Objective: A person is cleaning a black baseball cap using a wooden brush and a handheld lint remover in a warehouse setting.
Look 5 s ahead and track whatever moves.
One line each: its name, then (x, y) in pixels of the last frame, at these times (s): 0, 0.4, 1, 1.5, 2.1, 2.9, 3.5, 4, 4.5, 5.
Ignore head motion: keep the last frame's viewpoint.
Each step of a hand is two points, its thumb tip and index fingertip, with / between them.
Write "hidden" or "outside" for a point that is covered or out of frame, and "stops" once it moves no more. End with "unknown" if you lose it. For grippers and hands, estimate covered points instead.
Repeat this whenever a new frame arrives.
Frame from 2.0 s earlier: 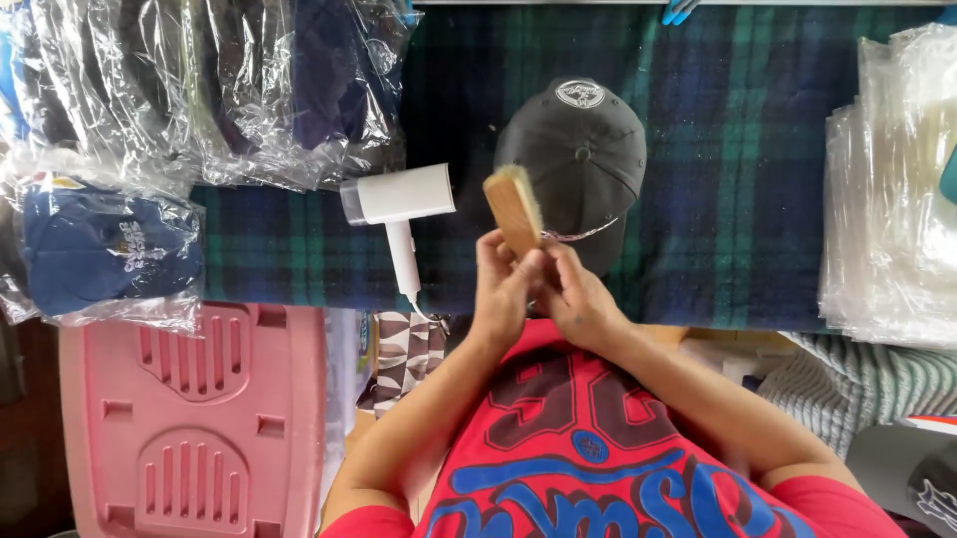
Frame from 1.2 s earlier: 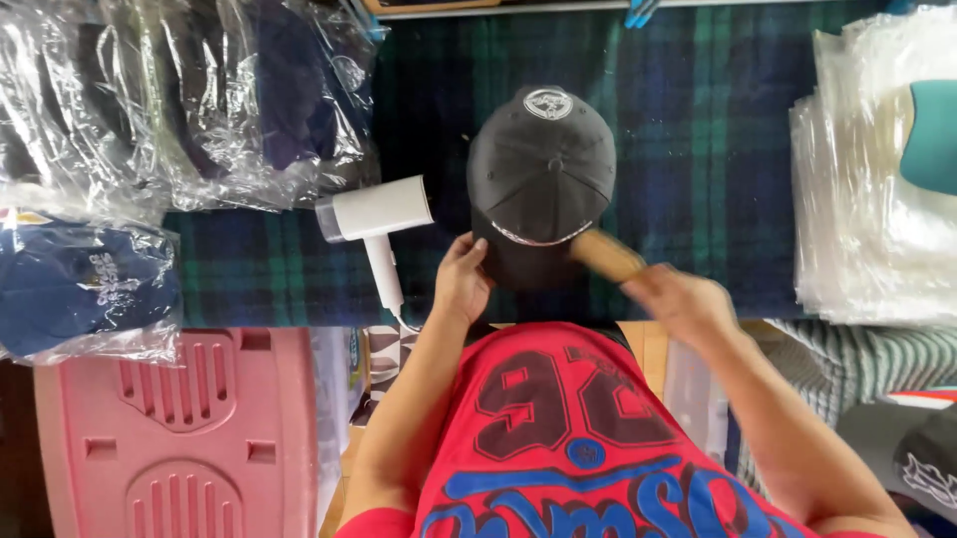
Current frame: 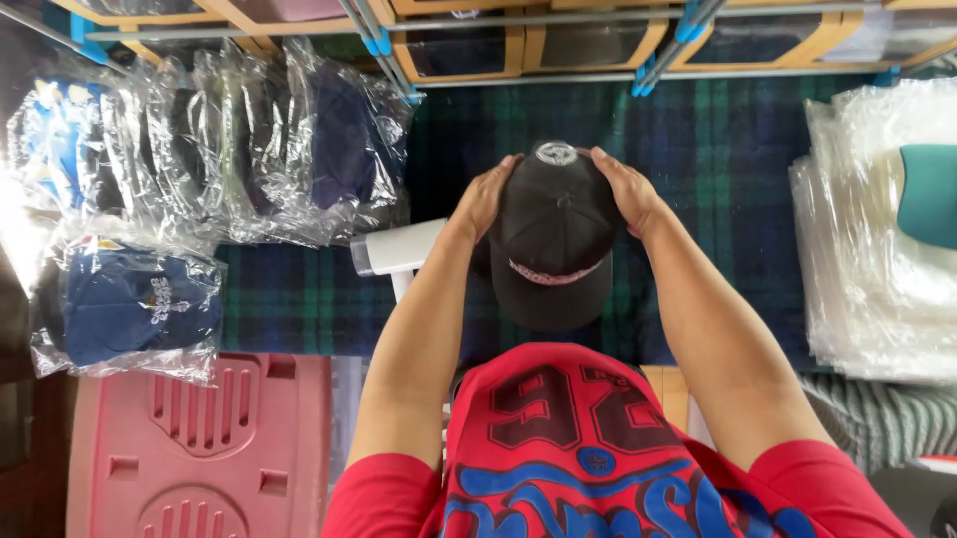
white handheld lint remover: (399, 248) (411, 249) (392, 225) (579, 121) (600, 118) (598, 118) (544, 114) (540, 117) (622, 119) (558, 72)
left hand: (510, 157)/(524, 154) (425, 275)/(388, 264) (418, 264)/(399, 252) (534, 169)/(517, 139) (551, 139)/(544, 134) (535, 150)/(533, 132) (500, 152)/(486, 134) (500, 160)/(481, 139) (550, 154)/(553, 146) (533, 105)/(521, 109)
right hand: (578, 142)/(571, 151) (601, 150)/(589, 164) (579, 217)/(620, 166) (539, 231)/(616, 177) (547, 231)/(616, 174) (560, 232)/(624, 177) (558, 234)/(622, 179) (561, 237)/(624, 179) (564, 241)/(629, 184) (559, 231)/(617, 176)

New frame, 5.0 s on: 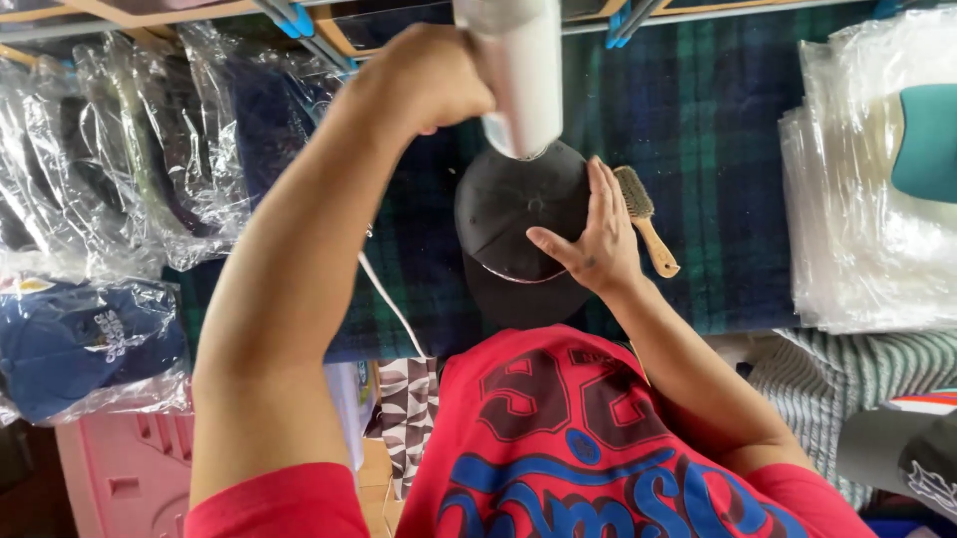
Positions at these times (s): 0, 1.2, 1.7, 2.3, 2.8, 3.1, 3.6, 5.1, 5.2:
white handheld lint remover: (516, 72) (401, 169) (402, 225) (399, 220) (396, 233) (491, 159) (512, 127) (390, 206) (405, 209)
left hand: (490, 107)/(477, 108) (402, 210)/(392, 212) (417, 258)/(411, 266) (421, 254)/(414, 261) (409, 263)/(387, 242) (488, 218)/(448, 205) (495, 187)/(458, 164) (397, 241)/(396, 243) (408, 252)/(398, 235)
right hand: (535, 232)/(595, 162) (528, 215)/(570, 133) (527, 211)/(570, 129) (532, 207)/(572, 131) (545, 189)/(567, 132) (564, 177)/(566, 137) stops

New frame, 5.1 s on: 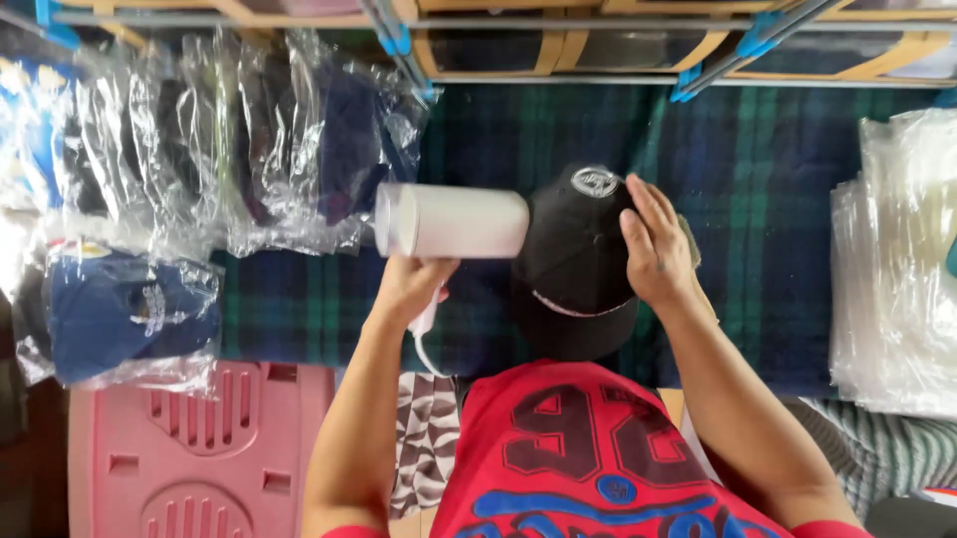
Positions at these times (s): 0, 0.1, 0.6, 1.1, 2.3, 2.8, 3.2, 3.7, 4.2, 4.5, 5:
white handheld lint remover: (452, 221) (469, 226) (584, 170) (596, 169) (487, 149) (441, 236) (659, 232) (744, 217) (656, 160) (675, 177) (667, 132)
left hand: (453, 256)/(450, 257) (468, 267)/(456, 250) (553, 228)/(519, 199) (561, 224)/(525, 190) (474, 193)/(460, 201) (451, 278)/(435, 288) (616, 324)/(640, 301) (589, 267)/(535, 222) (602, 253)/(551, 206) stops
right hand: (628, 214)/(635, 179) (629, 216)/(637, 179) (631, 213)/(632, 178) (657, 213)/(638, 184) (651, 209)/(640, 181) (630, 227)/(642, 197) (633, 332)/(655, 269) (767, 287)/(763, 284) (703, 231)/(698, 186) (707, 237)/(716, 193) (701, 180)/(702, 151)

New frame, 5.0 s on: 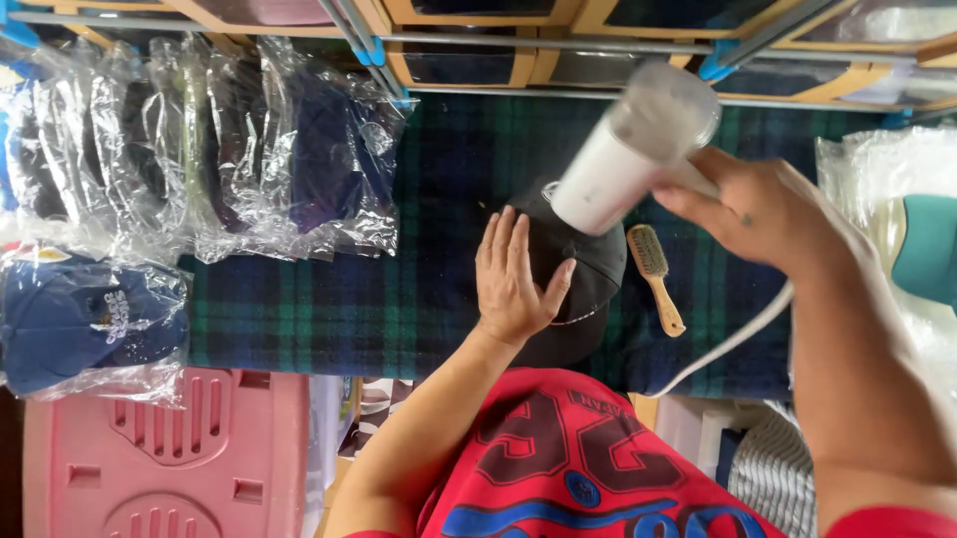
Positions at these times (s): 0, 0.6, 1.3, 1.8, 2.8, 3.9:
white handheld lint remover: (634, 149) (658, 155) (694, 224) (702, 241) (689, 265) (692, 271)
left hand: (569, 262)/(522, 217) (570, 260)/(524, 215) (570, 263)/(525, 215) (559, 238)/(528, 195) stops
right hand: (664, 197)/(667, 168) (681, 207)/(675, 183) (713, 249)/(697, 267) (712, 288)/(704, 293) (681, 323)/(708, 315) (702, 303)/(683, 313)

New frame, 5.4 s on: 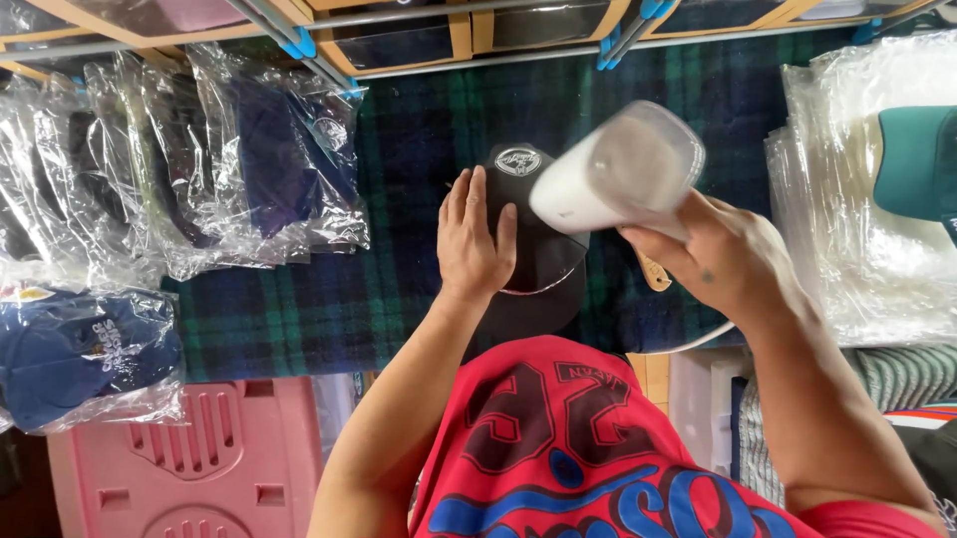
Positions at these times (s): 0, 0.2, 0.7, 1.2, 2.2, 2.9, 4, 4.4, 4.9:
white handheld lint remover: (616, 172) (658, 208) (591, 154) (629, 135) (630, 132) (611, 144) (656, 227) (654, 223) (599, 148)
right hand: (635, 240)/(652, 198) (671, 269)/(693, 244) (598, 215)/(626, 178) (661, 150)/(658, 172) (653, 151)/(664, 186) (629, 213)/(639, 177) (665, 260)/(655, 268) (666, 256)/(650, 261) (611, 208)/(643, 187)

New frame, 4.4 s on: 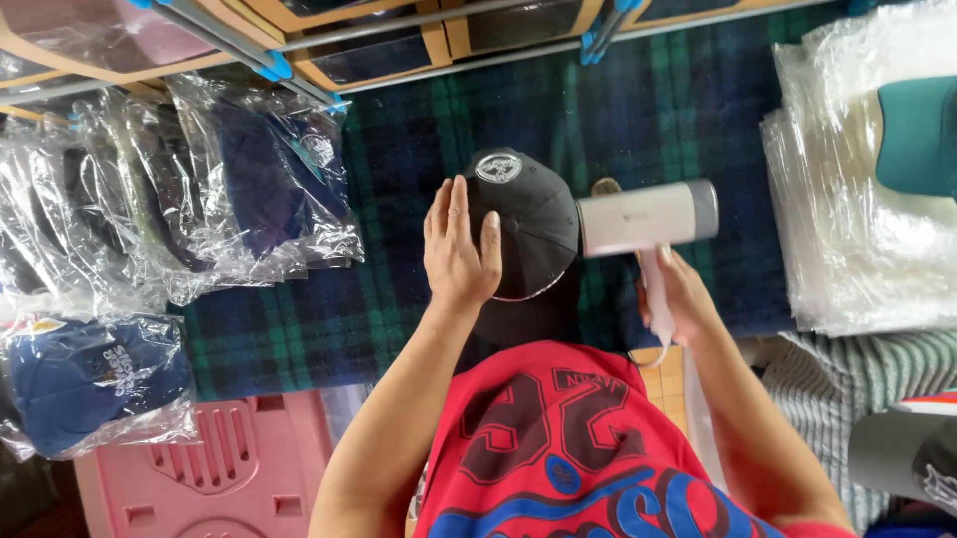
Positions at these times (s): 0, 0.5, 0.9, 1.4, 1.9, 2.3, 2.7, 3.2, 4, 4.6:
white handheld lint remover: (648, 217) (574, 151) (587, 101) (684, 210) (241, 153) (432, 201) (515, 145) (551, 145) (490, 70) (447, 109)
left hand: (492, 214)/(457, 176) (493, 213)/(456, 176) (489, 215)/(454, 177) (476, 232)/(433, 194) (284, 219)/(280, 209) (423, 258)/(399, 237) (474, 210)/(456, 174) (499, 203)/(482, 171) (458, 113)/(436, 102) (425, 165)/(401, 161)
right hand: (661, 249)/(646, 255) (591, 211)/(622, 187) (622, 121)/(622, 135) (687, 262)/(674, 251) (411, 305)/(399, 265) (517, 269)/(528, 242) (518, 270)/(528, 240) (519, 272)/(527, 240) (515, 245)/(536, 234) (512, 243)/(536, 234)

